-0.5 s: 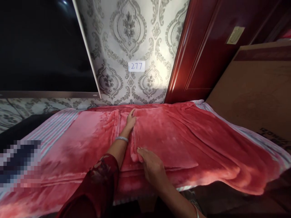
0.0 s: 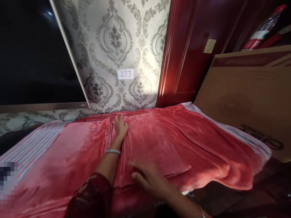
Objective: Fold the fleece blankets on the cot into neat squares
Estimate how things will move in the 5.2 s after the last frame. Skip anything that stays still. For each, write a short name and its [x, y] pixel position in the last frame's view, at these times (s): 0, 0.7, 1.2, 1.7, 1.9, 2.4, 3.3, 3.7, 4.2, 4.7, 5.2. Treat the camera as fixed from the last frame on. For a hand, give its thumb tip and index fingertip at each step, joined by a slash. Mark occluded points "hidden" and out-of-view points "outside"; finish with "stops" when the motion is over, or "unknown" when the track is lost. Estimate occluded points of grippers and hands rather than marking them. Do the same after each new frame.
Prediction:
left hand: [127, 123]/[124, 114] [144, 133]/[141, 124] [147, 126]/[148, 121] [136, 125]/[133, 120] [131, 126]/[128, 122] [138, 124]/[133, 119] [150, 132]/[145, 124] [145, 137]/[137, 130] [137, 139]/[131, 131] [156, 164]/[148, 147] [141, 166]/[135, 149]
right hand: [133, 172]/[125, 160] [150, 137]/[150, 129] [149, 124]/[146, 120] [149, 124]/[146, 121] [149, 125]/[147, 121] [146, 121]/[147, 117] [147, 121]/[148, 117] [147, 121]/[148, 118] [153, 124]/[151, 121] [155, 146]/[150, 138] [156, 146]/[151, 139]

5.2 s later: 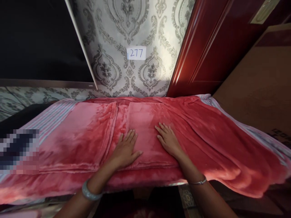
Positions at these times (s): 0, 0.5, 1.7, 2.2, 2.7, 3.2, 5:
left hand: [140, 151]/[137, 135] [166, 163]/[165, 145] [156, 129]/[154, 119] [148, 129]/[143, 118] [149, 116]/[148, 108] [144, 114]/[137, 108] [110, 119]/[112, 118]
right hand: [158, 136]/[155, 128] [166, 145]/[163, 135] [157, 122]/[156, 115] unknown

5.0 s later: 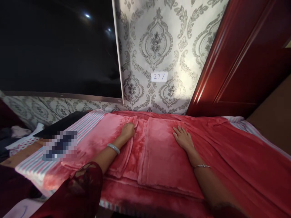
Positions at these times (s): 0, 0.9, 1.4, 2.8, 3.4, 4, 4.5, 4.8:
left hand: [132, 129]/[133, 129] [140, 125]/[139, 119] [137, 122]/[139, 120] [134, 156]/[137, 152] [144, 123]/[142, 119] [144, 125]/[144, 125] [151, 132]/[147, 135] [150, 131]/[146, 136]

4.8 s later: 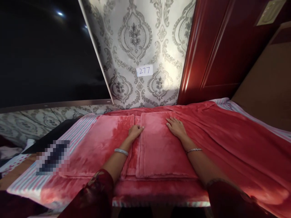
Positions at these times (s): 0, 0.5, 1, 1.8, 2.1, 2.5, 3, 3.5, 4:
left hand: [143, 127]/[140, 132] [145, 126]/[140, 132] [144, 128]/[140, 133] [143, 121]/[144, 116] [141, 121]/[143, 113] [141, 120]/[143, 115] [147, 124]/[147, 119] [142, 122]/[141, 118] [133, 125]/[132, 120]
right hand: [167, 123]/[166, 119] [148, 149]/[143, 147] [139, 158]/[142, 156] [144, 155]/[143, 155] [144, 153]/[140, 153] [148, 131]/[146, 127] [149, 133]/[149, 126] [150, 133]/[150, 126] unknown

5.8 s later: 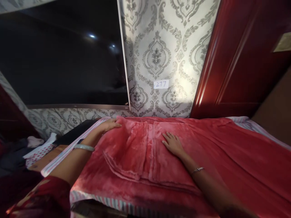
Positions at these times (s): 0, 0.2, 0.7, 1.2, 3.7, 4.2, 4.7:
pink folded fleece blanket: [148, 151] [164, 150] [169, 153] [174, 153] [143, 153] [155, 144] [154, 153]
left hand: [120, 120]/[118, 120] [160, 123]/[158, 123] [153, 131]/[151, 130] unknown
right hand: [163, 141]/[162, 134] [176, 128]/[170, 126] [183, 135]/[178, 132] [194, 139]/[189, 135] [175, 129]/[174, 127] [205, 153]/[202, 141] [196, 154]/[194, 155]

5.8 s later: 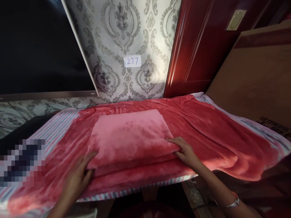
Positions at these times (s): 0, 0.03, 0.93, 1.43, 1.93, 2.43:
left hand: [91, 165]/[93, 151] [90, 165]/[94, 153] [148, 136]/[152, 131] [149, 122]/[147, 120] [152, 120]/[154, 120] [150, 143]/[158, 135]
right hand: [174, 150]/[165, 140] [174, 150]/[166, 140] [170, 134]/[168, 125] [158, 121]/[156, 114] unknown

